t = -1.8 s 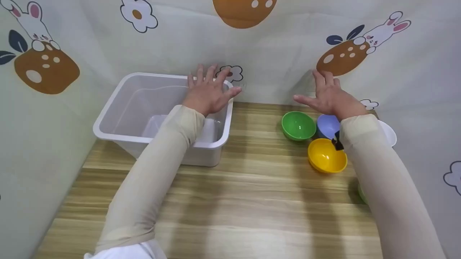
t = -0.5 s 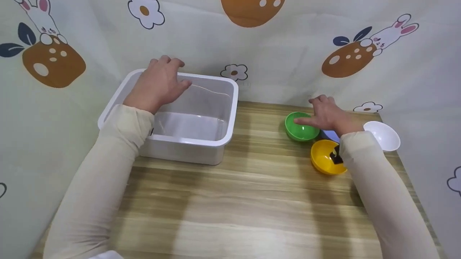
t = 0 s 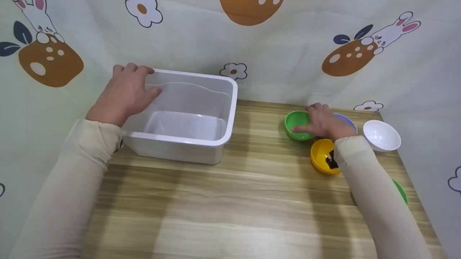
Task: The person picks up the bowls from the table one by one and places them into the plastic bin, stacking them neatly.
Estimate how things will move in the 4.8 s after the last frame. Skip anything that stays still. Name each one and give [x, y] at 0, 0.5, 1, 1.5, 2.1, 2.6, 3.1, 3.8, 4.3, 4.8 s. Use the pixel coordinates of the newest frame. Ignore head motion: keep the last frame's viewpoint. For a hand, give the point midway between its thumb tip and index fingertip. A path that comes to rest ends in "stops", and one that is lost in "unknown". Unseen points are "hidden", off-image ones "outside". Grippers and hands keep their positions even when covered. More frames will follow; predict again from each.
white plastic bin: [173, 116] [173, 116] [173, 116] [173, 116] [176, 114] [178, 115] [183, 115] [189, 115] [193, 115] [200, 115]
small green bowl: [300, 126] [300, 126] [300, 126] [299, 125] [297, 125] [296, 124] [298, 119] [296, 115] [296, 105] [293, 95]
left hand: [153, 81] [133, 84] [117, 90] [115, 94] [114, 94] [113, 93] [123, 94] [129, 98] [133, 99] [138, 100]
right hand: [296, 121] [294, 125] [293, 124] [291, 124] [290, 125] [288, 126] [290, 121] [287, 117] [287, 106] [283, 96]

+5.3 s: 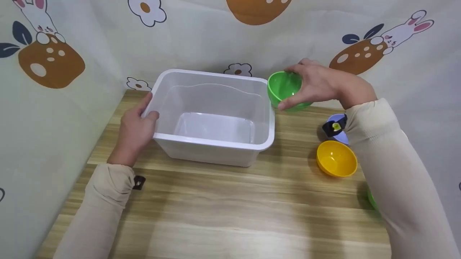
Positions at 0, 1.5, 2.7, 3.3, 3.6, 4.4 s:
white plastic bin: [212, 117] [222, 118] stops
small green bowl: [289, 91] [242, 88] [219, 101] [219, 110] [219, 111] [222, 117]
left hand: [149, 101] [160, 103] [157, 105] [157, 106] [156, 106] [159, 114]
right hand: [278, 90] [233, 88] [211, 102] [211, 111] [212, 114] [215, 120]

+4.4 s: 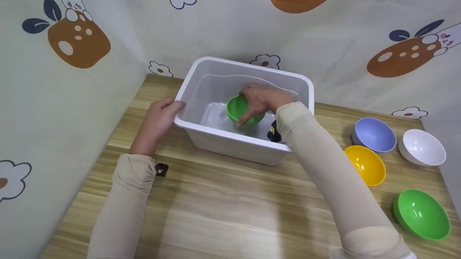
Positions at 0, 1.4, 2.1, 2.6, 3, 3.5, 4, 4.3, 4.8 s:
right hand: [236, 112] [241, 119] [240, 117] [241, 106] [244, 98] [262, 85] [287, 81] [297, 77] [314, 76]

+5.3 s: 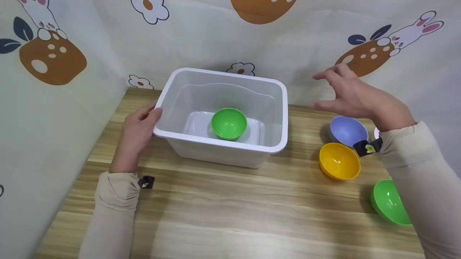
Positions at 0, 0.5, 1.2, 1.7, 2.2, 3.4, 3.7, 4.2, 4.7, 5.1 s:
yellow bowl: [339, 161] [339, 161] [339, 161] [339, 161] [340, 160] [328, 152] [326, 151] [321, 153] stops
right hand: [309, 94] [323, 110] [329, 141] [326, 154] [325, 160] [318, 157] [315, 156] [312, 154] stops

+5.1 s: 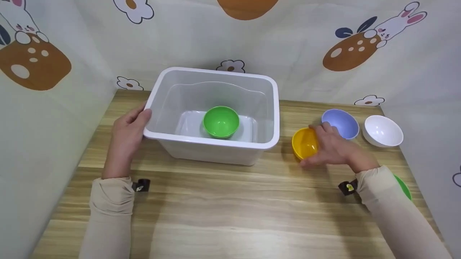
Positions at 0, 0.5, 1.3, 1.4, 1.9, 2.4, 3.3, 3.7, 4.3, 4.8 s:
yellow bowl: [310, 145] [310, 132] [309, 108] [308, 104] [300, 93] [288, 86] [249, 75] [234, 87] [220, 93] [216, 105]
right hand: [303, 147] [303, 134] [301, 111] [300, 107] [291, 95] [279, 86] [242, 78] [227, 87] [213, 96] [208, 108]

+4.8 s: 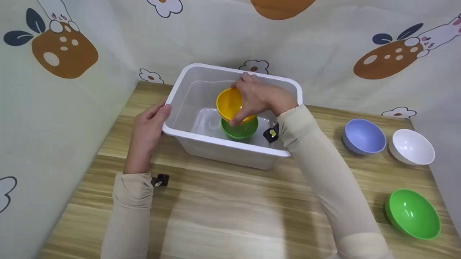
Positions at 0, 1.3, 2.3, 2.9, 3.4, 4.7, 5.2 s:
yellow bowl: [236, 106] [239, 116] [238, 119] stops
right hand: [228, 108] [232, 118] [232, 122] [232, 123] [232, 125] [225, 112] [240, 99]

